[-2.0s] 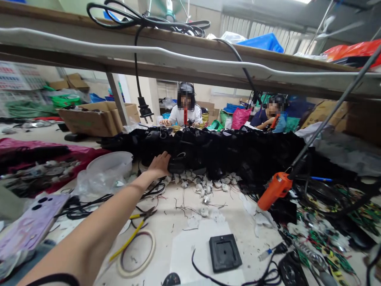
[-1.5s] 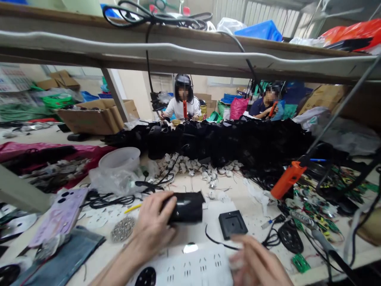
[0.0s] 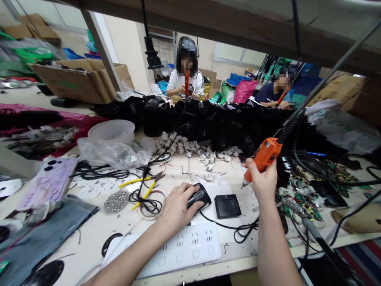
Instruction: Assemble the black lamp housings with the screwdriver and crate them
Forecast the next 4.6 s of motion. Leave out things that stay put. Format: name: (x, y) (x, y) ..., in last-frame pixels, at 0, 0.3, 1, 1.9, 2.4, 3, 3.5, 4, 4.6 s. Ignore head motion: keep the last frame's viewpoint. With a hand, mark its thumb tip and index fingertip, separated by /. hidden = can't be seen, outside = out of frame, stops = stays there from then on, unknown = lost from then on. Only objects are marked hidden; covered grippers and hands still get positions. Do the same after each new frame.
black lamp housing with power cord: (198, 199) (198, 200) (196, 198) (198, 198) (196, 198) (182, 205) (179, 206) (182, 203) (182, 203)
curved black housing cover: (198, 195) (199, 197) (196, 195) (197, 196) (196, 196) (182, 203) (178, 204) (182, 200) (181, 201)
orange electric screwdriver: (263, 159) (232, 177) (222, 204) (211, 169) (211, 170) (184, 180) (170, 177) (193, 203) (192, 208)
left hand: (200, 200)/(200, 189) (200, 204)/(202, 192) (199, 203)/(200, 194) (199, 205)/(197, 185) (201, 203)/(199, 191) (181, 216)/(181, 189) (183, 216)/(181, 193) (183, 213)/(184, 194) (186, 210)/(184, 201)
right hand: (247, 158)/(257, 154) (258, 181)/(220, 166) (245, 223)/(212, 192) (234, 184)/(208, 168) (231, 184)/(207, 168) (215, 189)/(187, 171) (192, 184)/(177, 171) (227, 218)/(189, 192) (217, 219)/(187, 200)

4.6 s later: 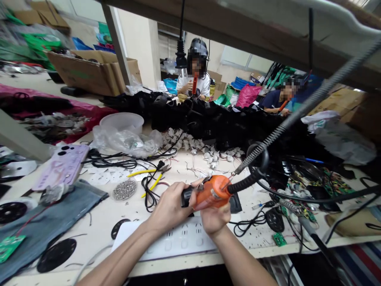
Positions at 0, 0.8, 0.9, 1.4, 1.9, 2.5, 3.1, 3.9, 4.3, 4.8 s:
black lamp housing with power cord: (189, 196) (198, 194) (198, 193) (196, 191) (198, 193) (198, 191) (197, 191) (196, 190) (189, 188) (179, 193)
curved black housing cover: (189, 194) (198, 190) (198, 189) (197, 187) (198, 189) (198, 188) (231, 172) (232, 175) stops
orange electric screwdriver: (211, 193) (275, 162) stops
left hand: (192, 203)/(190, 195) (192, 206)/(191, 188) (189, 206)/(191, 187) (187, 205)/(186, 183) (188, 204)/(187, 185) (189, 203)/(187, 186) (190, 205)/(186, 186) (193, 204)/(186, 186) (190, 205)/(183, 180) (180, 207)/(182, 186)
right hand: (230, 205)/(201, 190) (219, 185)/(231, 172) (193, 197)/(208, 177) (188, 198)/(203, 176) (191, 199)/(204, 177) (194, 199)/(206, 177) (224, 173)/(232, 166) (207, 198)/(202, 197) (202, 196)/(195, 195) (195, 198)/(188, 197)

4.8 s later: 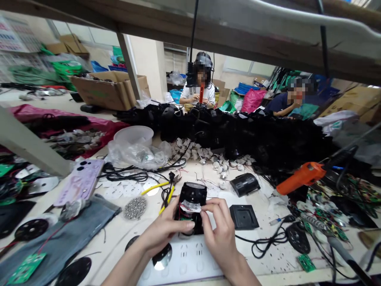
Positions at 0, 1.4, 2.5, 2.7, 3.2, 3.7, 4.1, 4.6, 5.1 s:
left hand: (194, 224)/(194, 199) (191, 201)/(196, 198) (190, 207)/(195, 203) (197, 217)/(199, 200) (199, 218)/(198, 208) (198, 224)/(196, 203) (196, 231)/(197, 199) (181, 231)/(185, 215) (186, 222)/(187, 209)
right hand: (208, 212)/(201, 212) (200, 218)/(187, 217) (210, 218)/(203, 215) (213, 216)/(205, 214) (208, 216)/(203, 216) (206, 219)/(202, 220) (205, 226)/(200, 224) (195, 223)/(192, 221) (200, 213)/(195, 216)

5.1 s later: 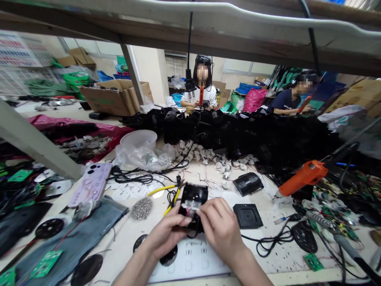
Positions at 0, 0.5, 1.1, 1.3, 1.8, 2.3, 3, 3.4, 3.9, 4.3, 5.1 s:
black lamp housing with power cord: (193, 206) (198, 201) (193, 201) (193, 203) (192, 206) (193, 208) (196, 212) (197, 212) (200, 211) (199, 218) (199, 210)
left hand: (190, 220)/(191, 208) (192, 190)/(203, 195) (187, 189)/(201, 193) (187, 192)/(198, 190) (184, 196)/(195, 192) (182, 199)/(193, 193) (185, 198)/(194, 196) (187, 198)/(196, 197) (191, 197)/(195, 189) (193, 199)/(198, 191) (194, 200)/(193, 189)
right hand: (203, 211)/(198, 213) (211, 197)/(209, 198) (209, 194)/(207, 197) (208, 194)/(206, 199) (207, 199)/(205, 203) (209, 202)/(205, 206) (210, 205)/(207, 210) (211, 206)/(208, 210) (212, 206)/(208, 195) (209, 203)/(199, 204) (220, 197)/(215, 188)

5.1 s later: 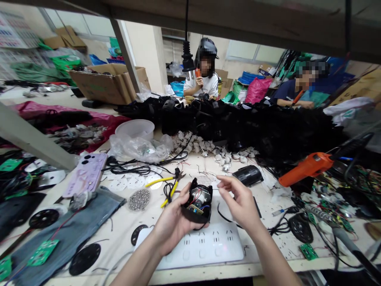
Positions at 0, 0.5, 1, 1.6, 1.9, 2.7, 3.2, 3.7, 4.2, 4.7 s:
black lamp housing with power cord: (198, 203) (197, 205) (196, 207) (189, 197) (183, 189) (168, 190) (163, 193) (163, 194) (168, 190) (168, 188)
left hand: (192, 193)/(191, 181) (190, 196)/(191, 182) (195, 188)/(194, 188) (184, 181)/(181, 174) (175, 177)/(176, 171) (173, 197)/(148, 175) (173, 198)/(139, 180) (173, 199)/(138, 181) (175, 196)/(147, 178) (174, 196)/(149, 175)
right hand: (220, 190)/(214, 181) (211, 196)/(207, 197) (209, 195)/(206, 199) (208, 192)/(198, 189) (204, 206)/(202, 200) (194, 203)/(186, 202) (186, 199)/(186, 198) (183, 200)/(182, 206) (189, 204)/(180, 207) (187, 201)/(184, 206)

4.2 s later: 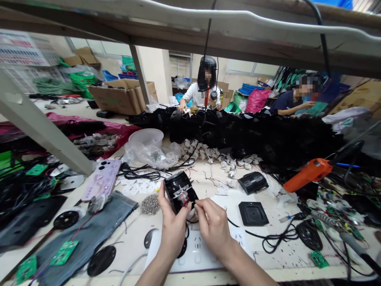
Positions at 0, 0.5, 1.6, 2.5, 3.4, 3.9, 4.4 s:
black lamp housing with power cord: (181, 193) (181, 190) (181, 191) (178, 202) (149, 169) (204, 241) outside
left hand: (187, 198)/(162, 182) (187, 198)/(163, 179) (193, 202)/(177, 185) (183, 209)/(163, 187) (165, 184)/(149, 164) (213, 273)/(206, 231) outside
right hand: (201, 206)/(193, 209) (198, 203)/(195, 209) (195, 213)/(195, 208) (189, 217)/(192, 214) (177, 197)/(172, 196) (285, 216)/(277, 205) (271, 239)/(267, 236)

